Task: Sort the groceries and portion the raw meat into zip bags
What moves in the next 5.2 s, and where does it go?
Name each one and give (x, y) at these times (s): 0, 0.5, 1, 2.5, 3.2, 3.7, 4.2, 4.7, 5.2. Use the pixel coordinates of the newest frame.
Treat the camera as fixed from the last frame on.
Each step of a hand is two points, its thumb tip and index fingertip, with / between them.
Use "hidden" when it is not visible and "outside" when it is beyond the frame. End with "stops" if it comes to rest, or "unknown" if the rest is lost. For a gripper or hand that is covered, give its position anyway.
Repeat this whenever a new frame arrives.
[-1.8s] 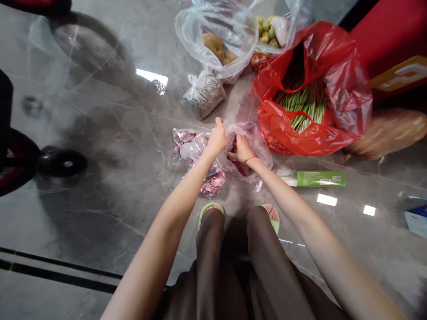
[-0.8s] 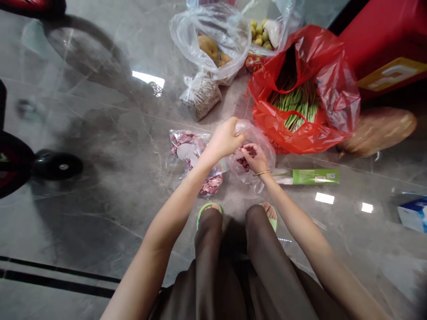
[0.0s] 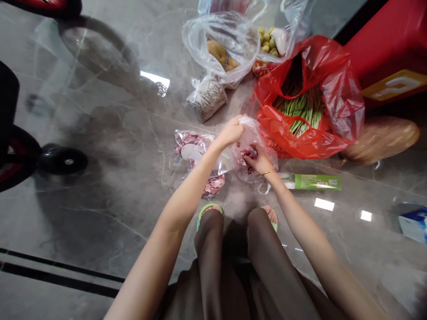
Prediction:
clear zip bag with green seal and white label: (204, 156) (204, 156) (201, 159) (196, 165) (197, 167) (212, 150) stops
handful of raw meat pieces: (251, 154) (245, 158) (252, 153) (197, 159) hidden hidden hidden hidden hidden
left hand: (242, 126)/(249, 126) (232, 163)/(237, 142) (212, 166)/(207, 155) (196, 182)/(191, 149) (193, 170)/(172, 146) (239, 185)/(242, 184) (239, 178)/(237, 180) (233, 175)/(234, 171) (231, 183)/(233, 168)
right hand: (245, 156)/(248, 145) (242, 168)/(242, 151) (246, 159)/(244, 148) (189, 163)/(187, 149) (216, 167)/(200, 166) (241, 173)/(249, 155) (252, 168)/(250, 163) (250, 163)/(251, 153) (231, 173)/(233, 167)

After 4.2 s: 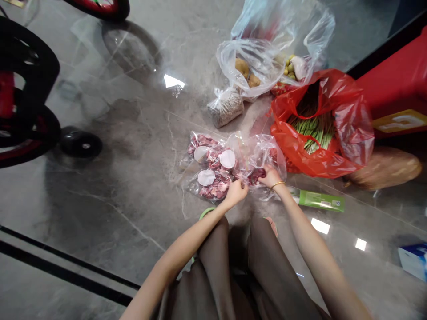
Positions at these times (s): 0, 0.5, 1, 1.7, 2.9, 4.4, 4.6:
handful of raw meat pieces: hidden hidden hidden hidden (266, 174) (272, 152) (248, 143)
left hand: (246, 185)/(244, 187) (242, 182)/(242, 178) (239, 189)/(243, 175) (243, 194)/(247, 175) (243, 196)/(249, 175) (238, 148)/(237, 140) (229, 156)/(233, 138)
right hand: (260, 178)/(258, 172) (258, 173)/(261, 163) (239, 179)/(241, 174) (255, 187)/(254, 175) (259, 185)/(262, 175) (266, 150)/(267, 143) (242, 143)/(246, 137)

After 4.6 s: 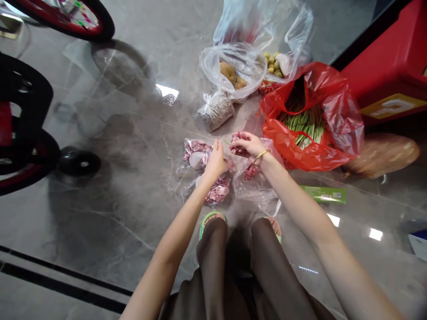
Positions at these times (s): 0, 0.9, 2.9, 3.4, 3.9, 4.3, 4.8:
clear zip bag with green seal and white label: (223, 160) (225, 150) (227, 155) (232, 140) (231, 136) (232, 139) (236, 136)
left hand: (222, 160)/(225, 141) (217, 168)/(206, 149) (209, 173)/(214, 168) (214, 128)/(212, 134) (208, 121)/(206, 131) (204, 160)/(202, 147) (232, 143)/(229, 136)
right hand: (232, 146)/(235, 139) (221, 160)/(219, 148) (230, 176)/(226, 162) (233, 129)/(237, 128) (233, 124)/(231, 122) (239, 126)/(232, 126) (255, 119)/(245, 115)

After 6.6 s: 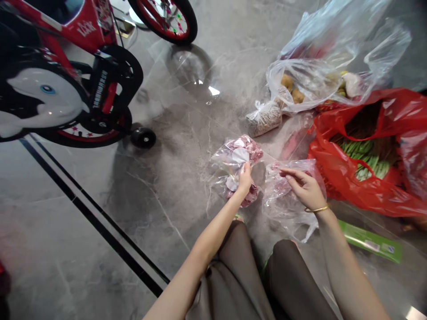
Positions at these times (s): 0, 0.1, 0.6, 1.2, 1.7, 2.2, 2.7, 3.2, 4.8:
thin pinkish plastic bag of raw meat: (291, 193) (291, 193) (291, 193) (291, 193) (294, 188) (294, 190) (298, 189) stops
clear zip bag with green seal and white label: (239, 154) (249, 156) (257, 154) (251, 159) stops
handful of raw meat pieces: hidden hidden hidden hidden hidden (283, 170) (300, 187) (286, 182) hidden
left hand: (249, 163)/(255, 162) (258, 166)/(260, 168) (254, 164)/(259, 165) (267, 187)/(268, 187) (273, 183)/(286, 162) (274, 192)/(288, 167) (277, 187)/(291, 163) (276, 190)/(288, 166) (237, 159)/(238, 160)
right hand: (286, 177)/(280, 170) (284, 177)/(278, 171) (286, 183)/(279, 177) (290, 193)/(283, 192) (286, 182)/(283, 170) (278, 171)/(278, 168) (301, 188)/(298, 184) (280, 183)/(283, 178) unknown

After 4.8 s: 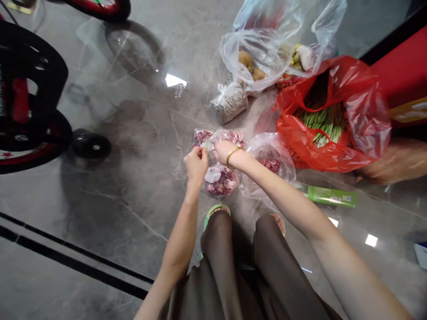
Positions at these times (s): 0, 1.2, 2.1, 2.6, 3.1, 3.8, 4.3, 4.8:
handful of raw meat pieces: hidden (269, 164) (271, 160) (266, 166) (266, 166) (279, 170) stops
left hand: (204, 150)/(206, 151) (244, 173)/(246, 156) (233, 167)/(235, 153) (244, 172)/(249, 157) (241, 170)/(243, 155) stops

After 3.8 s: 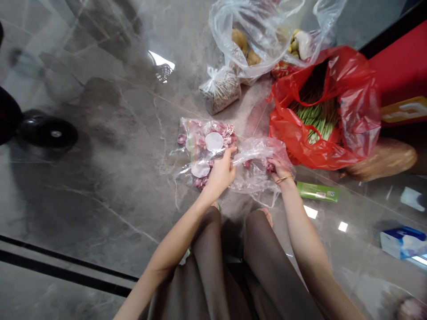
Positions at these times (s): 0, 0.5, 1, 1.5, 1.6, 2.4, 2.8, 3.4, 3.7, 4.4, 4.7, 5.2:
clear zip bag with green seal and white label: (211, 140) (211, 140) (211, 140) (211, 140) (211, 140) (211, 140) (212, 140) (227, 149) (223, 153) (238, 155) (242, 145) (243, 147)
handful of raw meat pieces: (271, 166) (269, 163) (272, 164) (246, 161) (245, 163) (270, 152) (217, 162) (246, 158) (226, 149) hidden hidden hidden
left hand: (230, 167)/(236, 150) (231, 166)/(236, 150) (230, 165)/(234, 150) (231, 167)/(237, 152) (231, 167)/(237, 153) (225, 157)/(228, 149) (192, 123)/(193, 128) (224, 139)/(219, 151) (217, 146)/(215, 161) (221, 152)/(219, 161) (228, 135)/(226, 124) (221, 141)/(222, 139)
right hand: (266, 160)/(269, 160) (266, 168)/(266, 163) (272, 157)/(269, 153) (241, 164)/(246, 157) (242, 164)/(244, 159) (275, 151)/(270, 145) (212, 151)/(216, 153) (242, 146)/(241, 148) (226, 153)/(225, 150) (242, 157)/(241, 157) (258, 155)/(250, 147) (275, 149)/(273, 147)

